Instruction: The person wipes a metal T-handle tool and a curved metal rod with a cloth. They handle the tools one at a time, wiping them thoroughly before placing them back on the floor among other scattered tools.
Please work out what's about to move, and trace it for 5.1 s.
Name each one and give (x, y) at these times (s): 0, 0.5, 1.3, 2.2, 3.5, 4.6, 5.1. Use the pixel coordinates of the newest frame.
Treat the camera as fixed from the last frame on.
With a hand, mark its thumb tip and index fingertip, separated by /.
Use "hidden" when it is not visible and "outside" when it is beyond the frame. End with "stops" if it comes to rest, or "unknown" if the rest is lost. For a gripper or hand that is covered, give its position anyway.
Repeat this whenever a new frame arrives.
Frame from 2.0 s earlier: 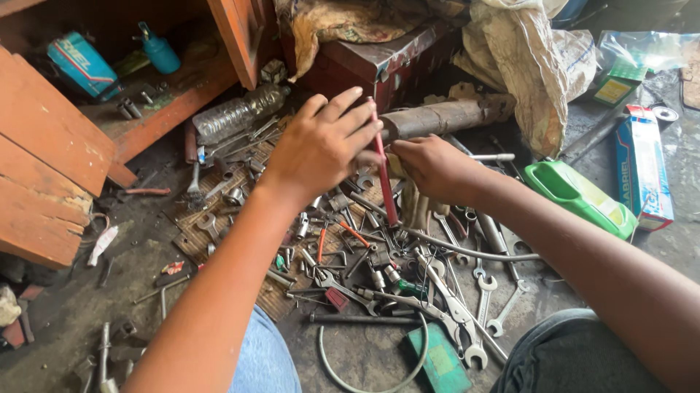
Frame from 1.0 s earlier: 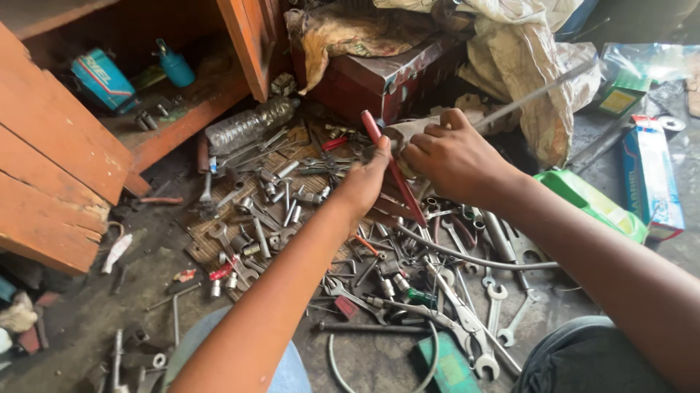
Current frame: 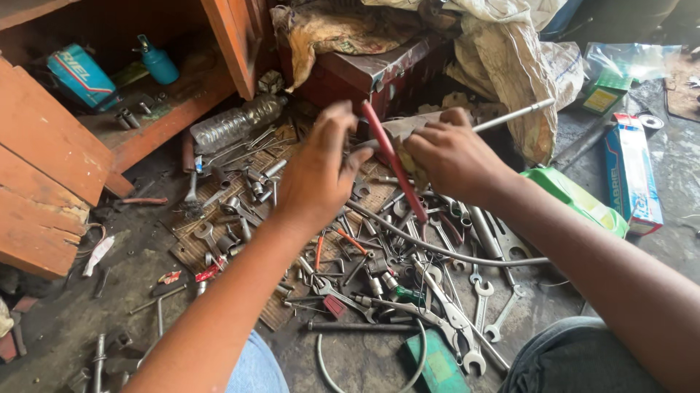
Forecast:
red T-handle socket wrench: (394, 158) (388, 147) (384, 143) (387, 163) (392, 141) (380, 162) (366, 148)
dirty olive cloth: (409, 162) (403, 143) (404, 213) (404, 181) (426, 221) (400, 148) (396, 196)
left hand: (375, 139)/(357, 130) (393, 165)/(402, 182) (388, 147)/(383, 159) (315, 140)/(316, 159) (385, 154)/(374, 157) (338, 149)/(353, 178) (346, 143)/(341, 149)
right hand: (408, 163)/(415, 159) (413, 151)/(415, 144) (410, 153)/(404, 144) (413, 158)/(396, 149) (411, 167)/(408, 155) (410, 161)/(406, 157) (400, 157)/(397, 152)

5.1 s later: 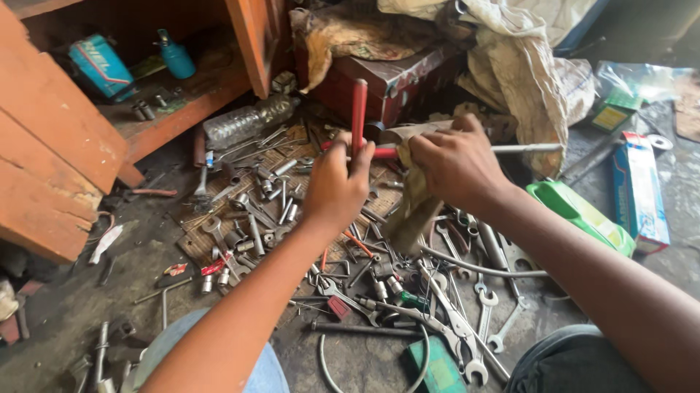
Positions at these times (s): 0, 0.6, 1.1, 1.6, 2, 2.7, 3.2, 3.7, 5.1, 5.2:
red T-handle socket wrench: (388, 153) (398, 141) (399, 143) (401, 157) (234, 78) (352, 199) (410, 185) (427, 195) (404, 181) (413, 155)
dirty olive cloth: (413, 202) (463, 212) (468, 187) (505, 246) (561, 213) (510, 247) (412, 210) (421, 230) (440, 226) (421, 214)
left hand: (370, 147)/(364, 153) (331, 119)/(330, 146) (328, 120)/(329, 144) (329, 118)/(331, 113) (176, 69)/(182, 78) (331, 145)/(339, 163) (396, 149)/(408, 159) (391, 151)/(416, 151) (388, 145)/(394, 149) (403, 154)/(406, 157)
right hand: (420, 164)/(418, 159) (449, 151)/(451, 146) (466, 158)/(477, 154) (492, 175)/(482, 197) (625, 132)/(603, 143) (537, 172)/(534, 179) (425, 183)/(419, 193) (437, 179)/(422, 175) (427, 186)/(415, 188) (425, 174)/(410, 174)

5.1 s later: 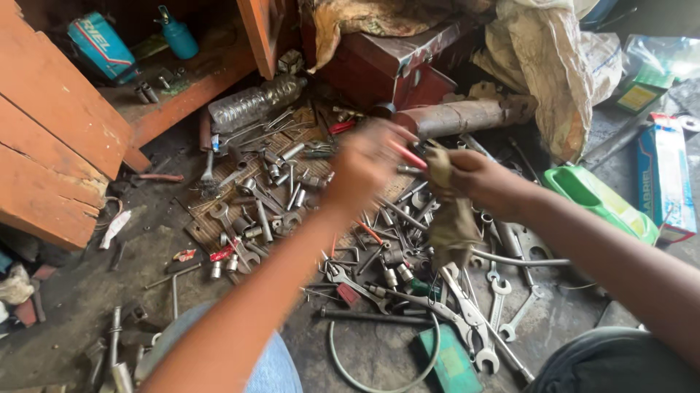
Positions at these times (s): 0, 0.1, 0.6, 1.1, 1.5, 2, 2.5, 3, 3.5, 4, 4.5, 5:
red T-handle socket wrench: (413, 166) (423, 137) (411, 142) (370, 134) (405, 132) (450, 151) (471, 182) (432, 170) (435, 138) (430, 175) (365, 132) (437, 156)
dirty olive cloth: (451, 213) (431, 200) (474, 197) (460, 212) (497, 185) (471, 163) (487, 249) (445, 237) (461, 232) (441, 248) (493, 289) (467, 221)
left hand: (397, 128)/(404, 132) (414, 137)/(416, 140) (340, 127)/(351, 139) (290, 102)/(307, 103) (330, 108)/(346, 113) (432, 147)/(444, 126) (449, 185)/(475, 149) (413, 166)/(436, 126) (422, 153)/(431, 120) (427, 159)/(449, 125) (297, 90)/(303, 58) (421, 146)/(428, 118)
right hand: (438, 170)/(424, 172) (436, 158)/(419, 158) (467, 155)/(472, 154) (488, 165)/(493, 161) (502, 152)/(510, 150) (469, 164)/(463, 145) (453, 176)/(457, 195) (434, 157)/(423, 160) (435, 159)/(425, 154) (436, 167)/(424, 179) (447, 178)/(446, 201) (446, 170)/(451, 179)

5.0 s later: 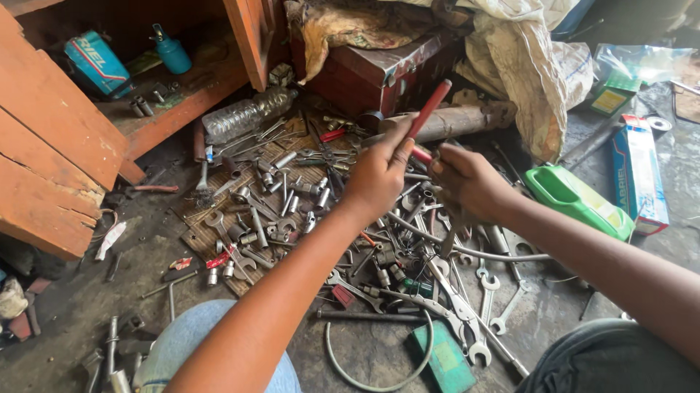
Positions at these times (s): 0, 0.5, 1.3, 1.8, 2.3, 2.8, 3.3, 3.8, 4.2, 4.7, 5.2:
red T-handle socket wrench: (424, 156) (422, 152) (365, 139) (355, 129) (346, 125) (340, 121) (339, 119) (341, 118) (354, 116) (359, 111) (357, 116)
dirty olive cloth: (455, 216) (452, 265) (457, 249) (473, 223) (470, 217) (463, 213) (470, 220) (464, 201) (459, 205) (478, 199) (460, 214)
left hand: (409, 146)/(414, 121) (414, 139)/(411, 118) (286, 89)/(301, 96) (257, 107)/(278, 123) (249, 105)/(264, 131) (241, 100)/(258, 130) (235, 101)/(254, 128) (237, 99)/(257, 129) (255, 102)/(275, 132) (259, 104)/(278, 122) (255, 100)/(274, 125)
right hand: (433, 169)/(439, 178) (432, 172)/(422, 174) (468, 164)/(469, 195) (498, 129)/(452, 134) (490, 131)/(477, 125) (488, 127)/(474, 124) (483, 128)/(482, 118) (484, 129)/(482, 120) (499, 113)/(496, 109) (509, 111)/(500, 104) (506, 124)/(496, 120)

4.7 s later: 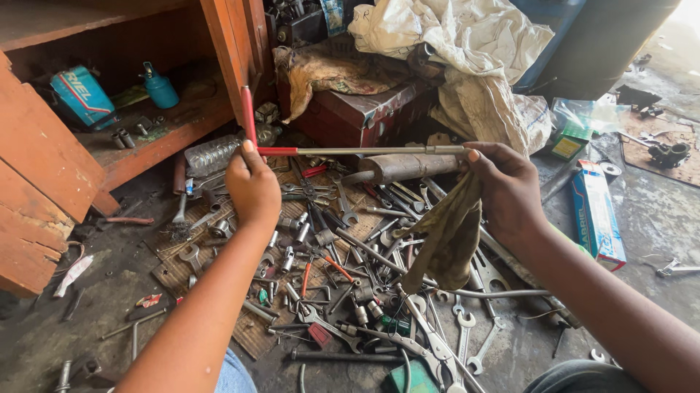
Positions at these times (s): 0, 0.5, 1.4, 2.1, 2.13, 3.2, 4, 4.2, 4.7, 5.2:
red T-handle socket wrench: (341, 151) (339, 155) (353, 155) (367, 141) (367, 141) (370, 152) (376, 152) (377, 151) (372, 142) (363, 147)
dirty olive cloth: (451, 235) (435, 248) (449, 236) (465, 227) (465, 227) (463, 228) (457, 236) (464, 229) (454, 242) (471, 229)
left hand: (247, 141)/(264, 158) (244, 137)/(261, 160) (259, 155)/(279, 179) (263, 148)/(283, 114) (265, 150)/(284, 116) (283, 151)/(290, 169) (278, 153)/(292, 134) (281, 154)/(292, 133) (276, 151)/(284, 123) (270, 142)/(276, 170)
right hand: (475, 155)/(467, 149) (473, 166)/(465, 163) (493, 147)/(491, 137) (516, 140)/(506, 137) (516, 140)/(507, 136) (514, 141)/(510, 139) (516, 144)/(511, 146) (512, 146)/(506, 147) (509, 150)/(502, 149) (506, 148)/(507, 148)

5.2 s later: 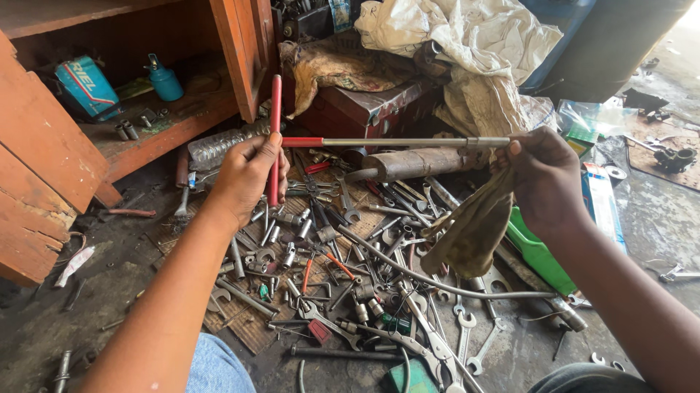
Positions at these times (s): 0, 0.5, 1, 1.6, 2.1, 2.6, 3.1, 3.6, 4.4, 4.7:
red T-handle socket wrench: (370, 142) (366, 140) (376, 142) (368, 141) (362, 143) (351, 140) (356, 140) (349, 140) (341, 137) (347, 139)
dirty olive cloth: (476, 227) (453, 242) (476, 212) (453, 241) (458, 219) (441, 251) (459, 229) (449, 233) (436, 235) (439, 241)
left hand: (278, 135)/(283, 163) (277, 134)/(280, 160) (287, 142)/(291, 169) (284, 137)/(288, 159) (274, 134)/(266, 130) (264, 125)/(261, 123) (268, 125)/(266, 120) (262, 128)/(267, 120) (248, 118)/(252, 107) (257, 120)/(251, 84)
right hand: (514, 146)/(515, 146) (512, 145)/(508, 143) (519, 136)/(516, 131) (508, 138)/(503, 141) (504, 146)/(493, 139) (493, 153)/(489, 155) (499, 146)/(492, 147) (488, 157)/(485, 147) (481, 161)/(480, 158) (479, 166)/(476, 163)

